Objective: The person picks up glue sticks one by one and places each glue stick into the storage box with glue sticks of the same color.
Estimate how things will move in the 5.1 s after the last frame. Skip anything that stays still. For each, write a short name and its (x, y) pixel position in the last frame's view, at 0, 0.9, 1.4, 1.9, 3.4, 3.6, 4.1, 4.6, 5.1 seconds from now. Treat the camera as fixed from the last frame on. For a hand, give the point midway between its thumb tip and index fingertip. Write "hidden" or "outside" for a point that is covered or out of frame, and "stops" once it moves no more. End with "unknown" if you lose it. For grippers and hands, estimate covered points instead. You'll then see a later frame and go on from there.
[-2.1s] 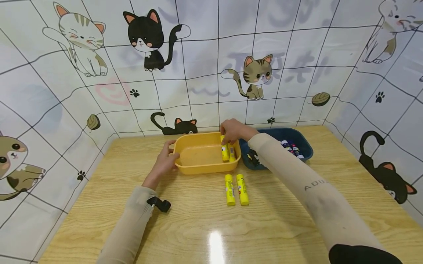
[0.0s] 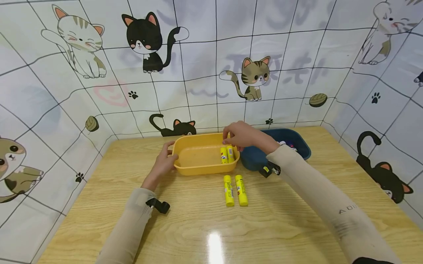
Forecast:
yellow glue stick: (241, 190) (241, 190) (241, 190) (241, 190) (242, 189) (242, 189) (242, 186) (242, 183) (243, 182)
right hand: (226, 143) (241, 177) (242, 180) (239, 182) (240, 185) (240, 185) (241, 183) stops

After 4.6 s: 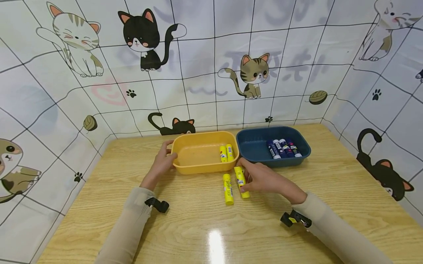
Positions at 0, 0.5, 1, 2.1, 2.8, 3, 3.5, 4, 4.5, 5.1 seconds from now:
yellow glue stick: (242, 182) (243, 180) (243, 180) (242, 178) (236, 163) (233, 156) (224, 143) (217, 138) (214, 143) (216, 146)
right hand: (241, 181) (242, 180) (242, 178) (243, 174) (238, 159) (234, 153) (227, 139) (219, 134) (215, 140) (217, 142)

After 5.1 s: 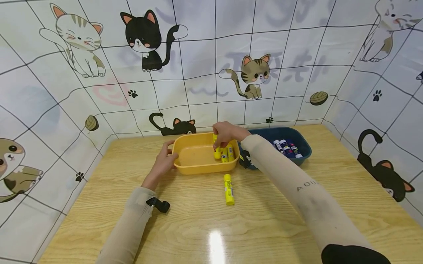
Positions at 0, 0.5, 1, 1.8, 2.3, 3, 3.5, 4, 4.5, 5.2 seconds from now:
right hand: (217, 142) (218, 142) (219, 147) (219, 146) (223, 150) (231, 177) (231, 179) (229, 183) stops

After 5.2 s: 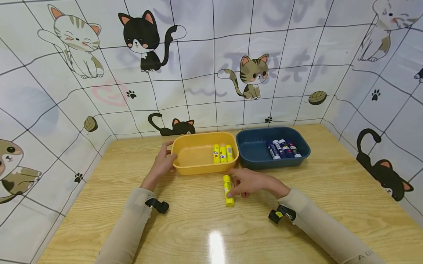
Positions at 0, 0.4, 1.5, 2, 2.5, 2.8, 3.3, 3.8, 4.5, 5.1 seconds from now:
yellow glue stick: (228, 191) (228, 191) (227, 190) (225, 189) (225, 181) (224, 178) (224, 173) (221, 165) (211, 144) (207, 136)
right hand: (229, 186) (227, 186) (227, 186) (225, 181) (225, 173) (224, 169) (224, 164) (221, 157) (210, 137) (206, 129)

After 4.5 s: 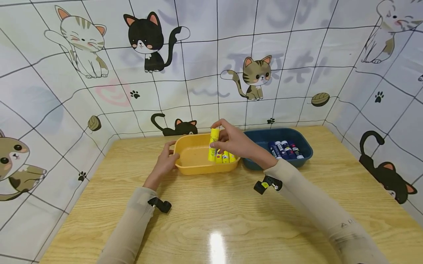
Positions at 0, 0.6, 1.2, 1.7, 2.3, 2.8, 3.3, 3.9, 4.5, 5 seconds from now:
yellow glue stick: (213, 144) (209, 137) (206, 136) (210, 142) (211, 146) (211, 150) (212, 154) stops
right hand: (213, 137) (209, 129) (206, 130) (210, 136) (209, 140) (212, 144) (213, 149) (213, 151) (214, 142) (217, 146)

